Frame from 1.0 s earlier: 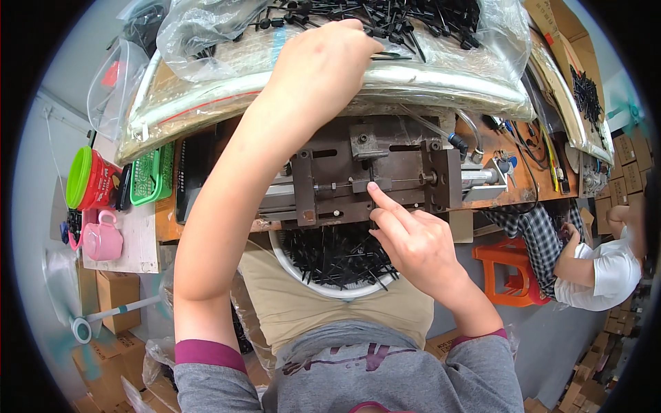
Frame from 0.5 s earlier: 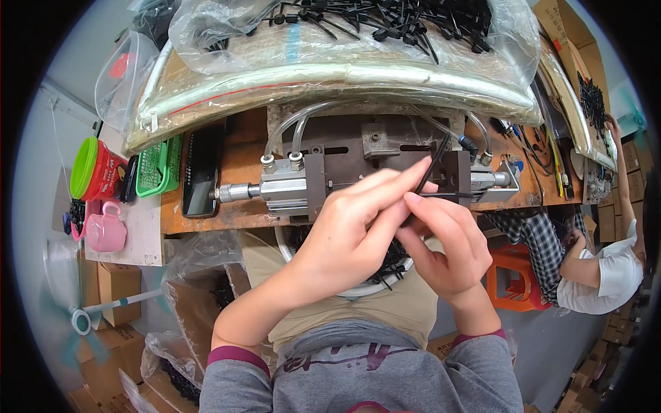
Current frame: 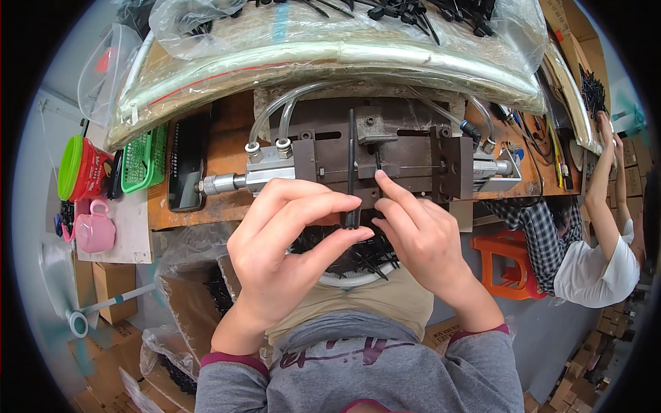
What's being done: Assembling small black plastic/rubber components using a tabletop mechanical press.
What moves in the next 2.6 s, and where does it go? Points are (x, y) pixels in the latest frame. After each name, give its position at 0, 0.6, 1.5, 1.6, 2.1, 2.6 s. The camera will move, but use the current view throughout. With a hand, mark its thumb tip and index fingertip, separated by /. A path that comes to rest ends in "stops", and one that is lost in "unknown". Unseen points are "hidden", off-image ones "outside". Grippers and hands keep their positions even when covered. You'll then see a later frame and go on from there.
black plastic stem part: (351, 170) (376, 164) (377, 158) (376, 157) hidden hidden
small bunch of black plastic stem parts: hidden hidden (427, 15) (442, 8) (438, 20) (448, 10)
left hand: (355, 232)/(351, 192) (376, 244)/(379, 219) (378, 221)/(377, 207) (377, 220)/(377, 207) (402, 225)/(400, 159) (367, 126)/(336, 58)
right hand: (382, 224)/(385, 211) outside (420, 26)/(425, 16) (427, 19)/(431, 15) (427, 3)/(426, 3) outside

